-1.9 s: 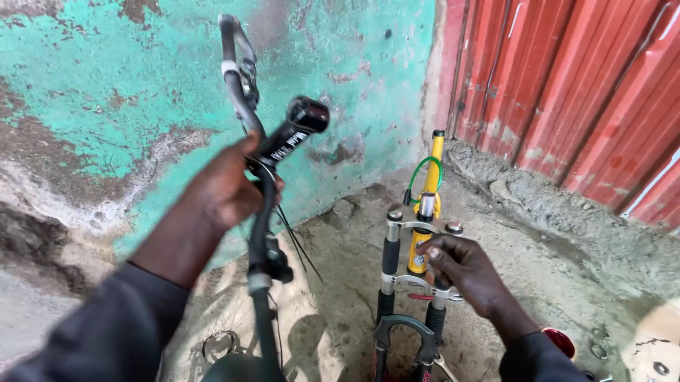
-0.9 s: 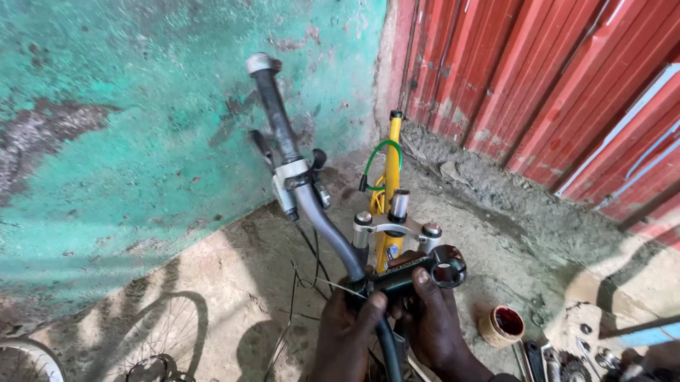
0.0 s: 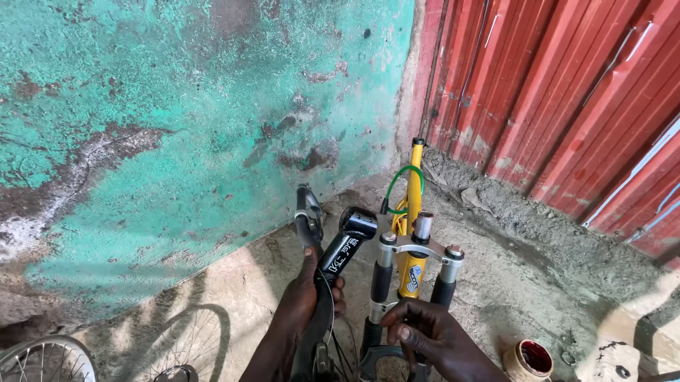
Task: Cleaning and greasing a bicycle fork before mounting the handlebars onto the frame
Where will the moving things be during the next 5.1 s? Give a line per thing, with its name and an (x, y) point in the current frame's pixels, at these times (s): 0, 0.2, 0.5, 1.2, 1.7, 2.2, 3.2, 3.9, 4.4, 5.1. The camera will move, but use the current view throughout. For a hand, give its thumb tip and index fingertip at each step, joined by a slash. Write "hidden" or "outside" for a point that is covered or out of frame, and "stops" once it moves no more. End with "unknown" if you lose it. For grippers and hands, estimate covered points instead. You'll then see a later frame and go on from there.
black handlebar with stem, levers and cables: (322, 284) (319, 283) (298, 276) (287, 274) (294, 291) (257, 265) (398, 220) (411, 236) (422, 238) (423, 245)
left hand: (307, 247)/(337, 265) (304, 249)/(332, 263) (291, 255)/(318, 251) (281, 264)/(306, 256) (276, 269)/(311, 266) (276, 263)/(262, 248) (397, 226)/(411, 203) (420, 237)/(433, 228) (438, 235)/(445, 235) (441, 241)/(446, 240)
right hand: (399, 326)/(384, 328) (393, 327)/(381, 328) (384, 323)/(374, 327) (364, 312)/(360, 312) (372, 317)/(366, 321) (480, 308)/(465, 314) (494, 268)/(479, 277) (501, 288)/(481, 274) (433, 298)/(431, 303) (430, 319)/(429, 323)

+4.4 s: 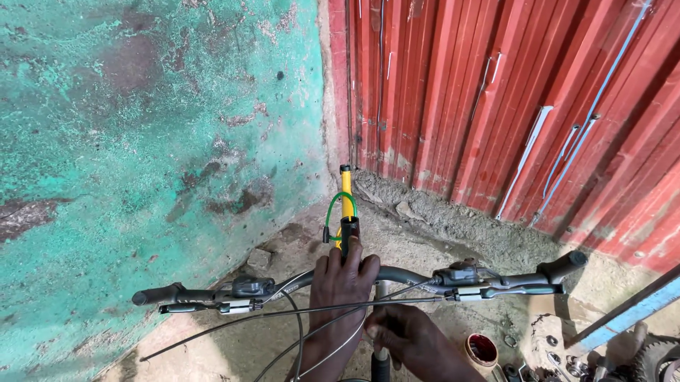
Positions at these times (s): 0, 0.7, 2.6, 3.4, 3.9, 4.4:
black handlebar with stem, levers and cables: (346, 273) (348, 279) (354, 282) (377, 276) (374, 297) (372, 296)
yellow bicycle frame with suspension fork: (351, 292) (351, 292) (351, 292) (347, 297) (343, 295) (346, 305)
left hand: (360, 266)/(366, 266) (365, 271)/(368, 270) outside (334, 287)/(334, 282) (339, 289)/(327, 280) (333, 290)/(327, 286)
right hand: (369, 328)/(368, 333) (369, 350)/(370, 354) (376, 363)/(367, 367) (307, 208)/(327, 240) (304, 225)/(328, 249) (327, 137)/(324, 170)

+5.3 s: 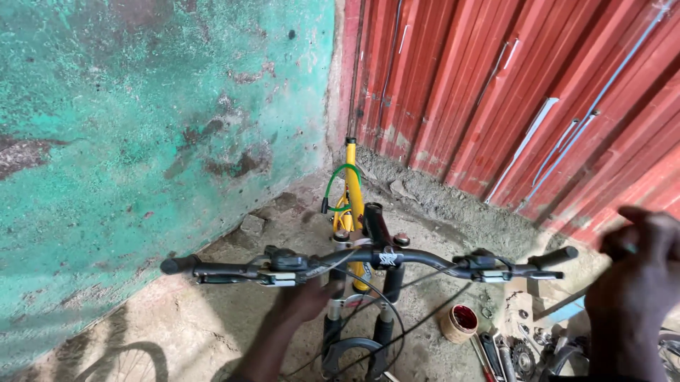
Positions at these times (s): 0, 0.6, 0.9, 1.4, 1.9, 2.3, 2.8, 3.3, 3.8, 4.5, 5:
black handlebar with stem, levers and cables: (387, 258) (367, 258) (359, 258) (313, 254) (290, 252) (275, 254) (344, 255) (378, 262) stops
yellow bicycle frame with suspension fork: (361, 276) (365, 280) (377, 276) (352, 272) (338, 261) (324, 263) (363, 269) (373, 280) (363, 278) stops
left hand: (344, 282)/(323, 257) (208, 264)/(222, 282) (87, 268)/(124, 253) (105, 268)/(139, 253) (106, 275)/(139, 260) (107, 278)/(122, 268) (95, 281)/(159, 255) (125, 259)/(187, 258) (123, 262)/(184, 264) (136, 290)/(178, 269) (310, 296)/(320, 294)
right hand: (645, 217)/(621, 213) (603, 229)/(540, 252) (610, 230)/(545, 269) (540, 220)/(509, 256) (514, 216)/(481, 246) (495, 222)/(472, 248) (557, 214)/(525, 254) (564, 224)/(553, 262) (564, 223)/(548, 256) (564, 225)/(559, 251) (612, 233)/(604, 249)

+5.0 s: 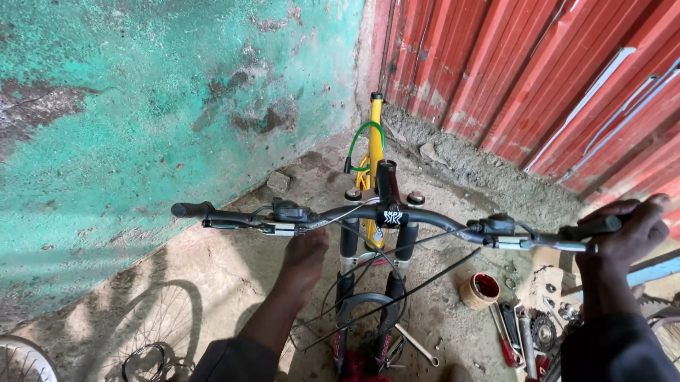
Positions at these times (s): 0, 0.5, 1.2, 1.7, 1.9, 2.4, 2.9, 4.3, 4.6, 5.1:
black handlebar with stem, levers and cables: (392, 216) (389, 208) (387, 208) (383, 212) (387, 213) (385, 212) (390, 208) (389, 220) (388, 221) (315, 214)
yellow bicycle frame with suspension fork: (375, 233) (375, 231) (374, 233) (372, 235) (376, 234) (376, 233) (378, 228) (378, 237) (378, 239) (349, 229)
left hand: (323, 244)/(332, 243) (346, 252)/(338, 241) (346, 227)/(340, 217) (351, 199)/(353, 192) (348, 192)/(359, 202) (357, 216)/(357, 224) (355, 212)/(360, 231) (355, 199)/(358, 205) (359, 193)/(363, 209) (303, 200)/(308, 198)
right hand: (667, 199)/(653, 216) (567, 254)/(564, 251) (415, 319)/(406, 321) (412, 332)/(406, 334) (417, 248)/(419, 247) (400, 216)/(408, 223) (394, 239)/(404, 249) (401, 235)/(418, 241) (405, 227)/(413, 237) (373, 245)/(377, 255)

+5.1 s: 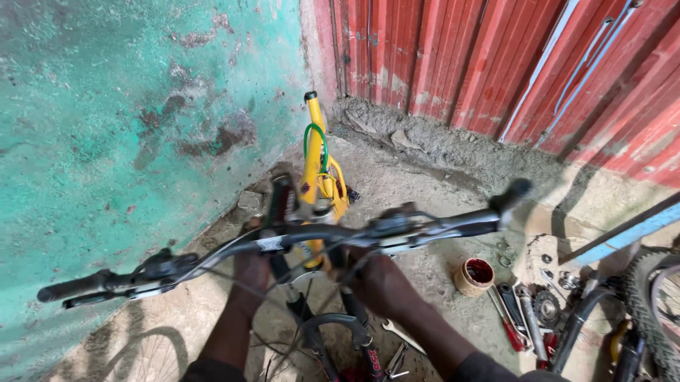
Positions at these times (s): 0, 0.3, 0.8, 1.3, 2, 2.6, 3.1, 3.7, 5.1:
black handlebar with stem, levers and cables: (272, 240) (174, 254) (166, 253) (244, 238) (349, 232) stops
yellow bicycle frame with suspension fork: (313, 248) (253, 246) (240, 251) (286, 246) (335, 252) (339, 250) (339, 252) stops
left hand: (265, 222)/(270, 219) (195, 244)/(201, 240) (184, 243)/(191, 238) (224, 235)/(231, 229) (304, 213)/(308, 225) (307, 207)/(313, 225) (317, 203)/(316, 218) (315, 206)/(313, 219) (288, 212)/(299, 225)
right hand: (333, 268)/(340, 278) (318, 306)/(316, 290) (323, 313)/(327, 304) (325, 265)/(333, 240) (362, 246)/(369, 239) (363, 242)/(378, 237) (365, 230)/(374, 220) (371, 234)/(375, 221) (371, 263)/(396, 257)

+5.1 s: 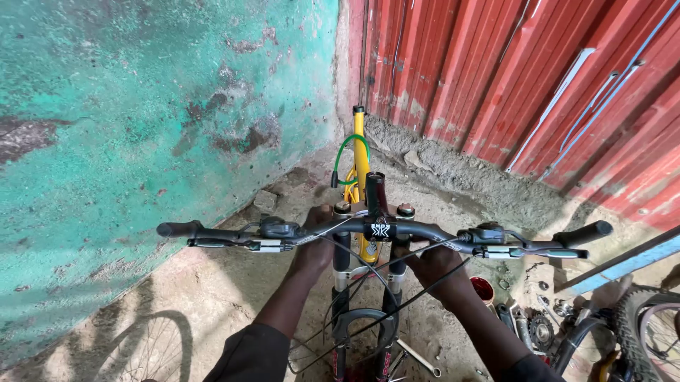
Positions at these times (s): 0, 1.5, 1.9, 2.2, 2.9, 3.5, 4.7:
left hand: (328, 205)/(333, 219) (348, 208)/(345, 205) (352, 210)/(344, 207) (352, 211)/(358, 208) (349, 207)/(337, 202) (351, 216)/(359, 205) (347, 210)/(340, 213)
right hand: (396, 258)/(417, 256) (380, 157)/(380, 154) (370, 171)/(367, 172) (376, 172)/(370, 173) (360, 170)/(384, 172) (373, 166)/(375, 171) (349, 157)/(383, 168)

